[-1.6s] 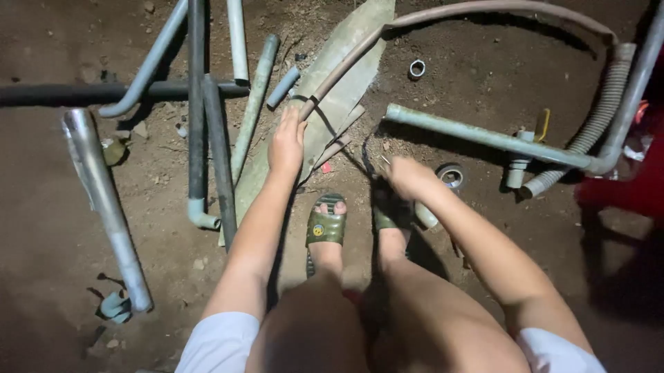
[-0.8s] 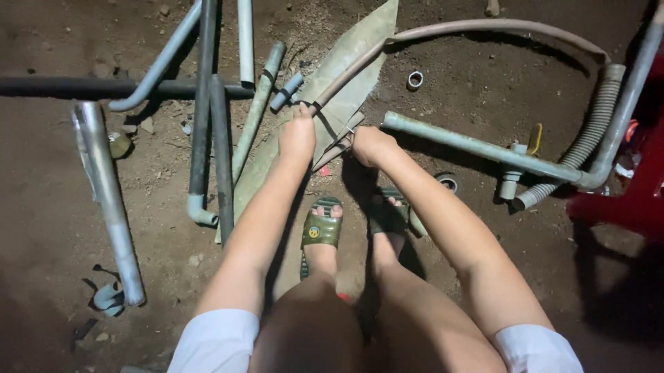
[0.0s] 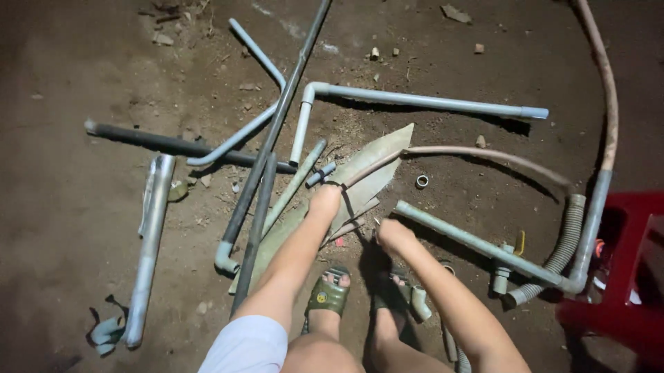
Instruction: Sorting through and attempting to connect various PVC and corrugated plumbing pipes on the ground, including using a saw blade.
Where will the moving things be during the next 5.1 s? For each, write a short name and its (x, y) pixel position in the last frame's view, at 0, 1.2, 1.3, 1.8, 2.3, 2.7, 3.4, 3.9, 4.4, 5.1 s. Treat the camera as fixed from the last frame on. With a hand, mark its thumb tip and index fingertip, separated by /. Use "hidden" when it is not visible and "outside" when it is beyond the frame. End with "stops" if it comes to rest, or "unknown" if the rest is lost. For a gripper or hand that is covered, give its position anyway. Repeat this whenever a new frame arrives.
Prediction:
thin hacksaw blade with wrapped handle: (347, 192) (344, 194) (359, 210) (351, 198) (344, 191) (368, 215) (345, 194) (359, 198) (364, 207) (360, 205)
right hand: (379, 240)/(384, 237) (376, 240)/(382, 238) (390, 257)/(399, 256) (380, 232)/(384, 241) (370, 226)/(377, 229) (403, 249)/(409, 259) (372, 230)/(378, 233) (385, 235)/(391, 252) (392, 252)/(397, 268) (390, 243)/(396, 256)

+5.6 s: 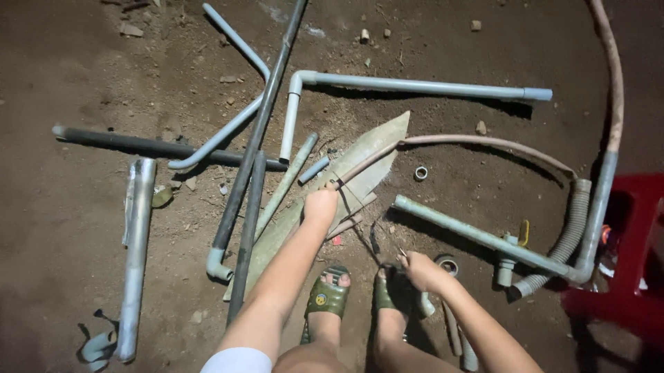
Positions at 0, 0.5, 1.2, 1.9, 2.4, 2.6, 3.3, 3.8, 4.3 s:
thin hacksaw blade with wrapped handle: (367, 217) (358, 208) (367, 219) (363, 205) (369, 212) (349, 190) (354, 193) (358, 201) (362, 216)
bent pinkish-brown pipe: (438, 139) (436, 136) (435, 137) (437, 137) (438, 137) (436, 136) (453, 139) (443, 137) (439, 138)
right hand: (401, 257)/(407, 269) (390, 247)/(393, 259) (399, 262)/(405, 275) (394, 247)/(401, 259) (403, 259)/(412, 273) (376, 233)/(382, 240) (385, 236)/(388, 238) (384, 236)/(389, 244) (398, 263)/(405, 267)

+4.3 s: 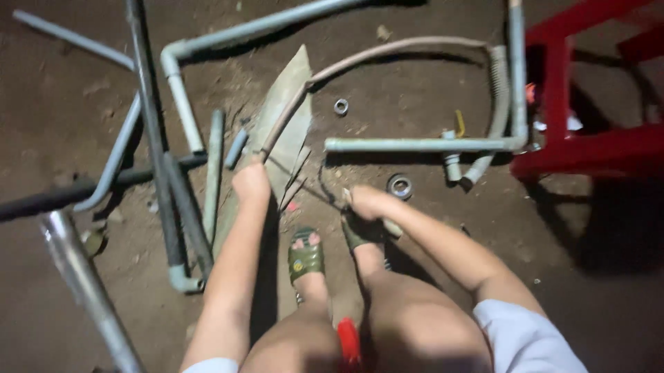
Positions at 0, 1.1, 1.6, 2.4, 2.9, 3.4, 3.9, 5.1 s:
thin hacksaw blade with wrapped handle: (301, 177) (298, 178) (284, 171) (293, 172) (301, 177) (299, 175) (285, 161) (286, 161)
left hand: (257, 162)/(254, 166) (253, 164)/(252, 164) (252, 162)/(250, 164) (259, 162)/(255, 160) (258, 163)/(253, 159) (263, 163)/(254, 158) (265, 166)/(253, 158) (270, 166)/(259, 163)
right hand: (351, 208)/(360, 208) (340, 207)/(350, 214) (331, 196)/(339, 201) (347, 205)/(349, 201) (344, 206)/(352, 215) (350, 211)/(352, 209) (332, 199)/(335, 195) (336, 198)/(338, 197)

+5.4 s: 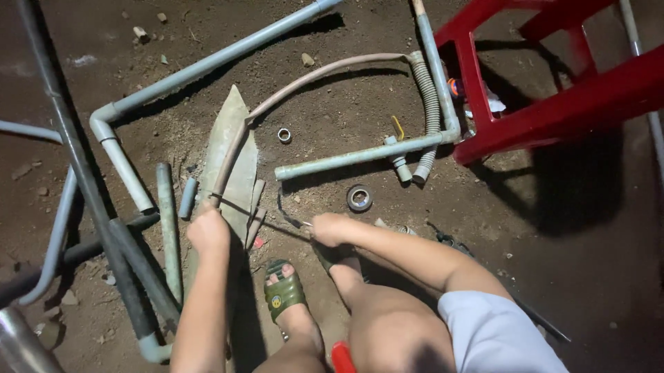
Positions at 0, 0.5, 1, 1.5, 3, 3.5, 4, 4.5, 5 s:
thin hacksaw blade with wrapped handle: (259, 210) (261, 219) (245, 215) (213, 207) (244, 222) (245, 215) (228, 205) (220, 203) (206, 201)
bent pinkish-brown pipe: (277, 97) (278, 104) (266, 101) stops
left hand: (217, 211)/(205, 207) (211, 214)/(206, 216) (201, 211)/(200, 211) (195, 214)/(194, 208) (196, 212)/(194, 213) (197, 214)/(194, 213) (200, 214)/(197, 210) (199, 210)/(193, 209) (197, 217)/(194, 208)
right hand: (321, 236)/(327, 237) (314, 246)/(327, 247) (288, 231)/(301, 236) (264, 224)/(276, 228) (294, 239)/(306, 245) (296, 229)/(310, 234) (280, 222)/(295, 227) (266, 220)/(280, 223) (250, 223)/(264, 225)

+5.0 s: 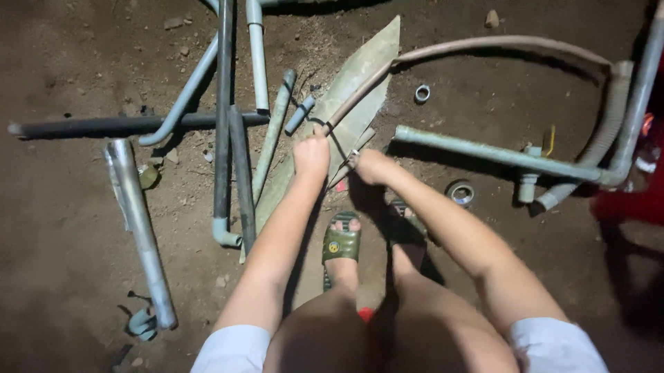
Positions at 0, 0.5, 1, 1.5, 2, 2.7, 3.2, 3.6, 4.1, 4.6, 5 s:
thin hacksaw blade with wrapped handle: (325, 124) (328, 126) (340, 135) (347, 148) (345, 145) (346, 150) (334, 140) (328, 134) (338, 143) (349, 159) (348, 146)
left hand: (315, 136)/(315, 127) (314, 136)/(315, 127) (315, 137)/(315, 127) (317, 139)/(312, 126) (327, 145)/(319, 134) (326, 145)/(318, 142) (316, 140)/(314, 138) stops
right hand: (354, 164)/(363, 172) (361, 163)/(368, 168) (375, 175)/(382, 186) (379, 191)/(387, 201) (380, 183)/(388, 195) (382, 186)/(391, 196) (369, 175)/(378, 185) (360, 170)/(371, 176) (375, 182)/(385, 190) (389, 201)/(400, 209) (387, 190)/(396, 202)

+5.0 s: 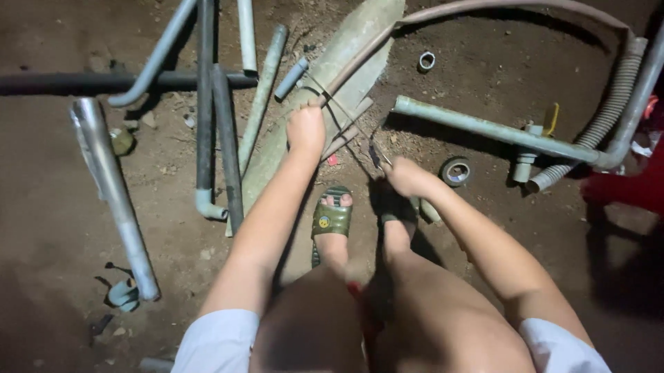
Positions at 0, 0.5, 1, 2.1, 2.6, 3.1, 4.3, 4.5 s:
thin hacksaw blade with wrapped handle: (345, 116) (341, 115) (327, 105) (334, 100) (341, 112) (351, 118) (335, 97) (338, 99)
bent pinkish-brown pipe: (439, 11) (367, 59) (445, 16) (442, 12) stops
right hand: (385, 165)/(393, 177) (371, 153)/(383, 162) (362, 145)/(372, 155) (368, 145)/(377, 155) (375, 153)/(386, 165) (387, 166)/(397, 177) (393, 119)/(373, 139) (409, 118)/(378, 130)

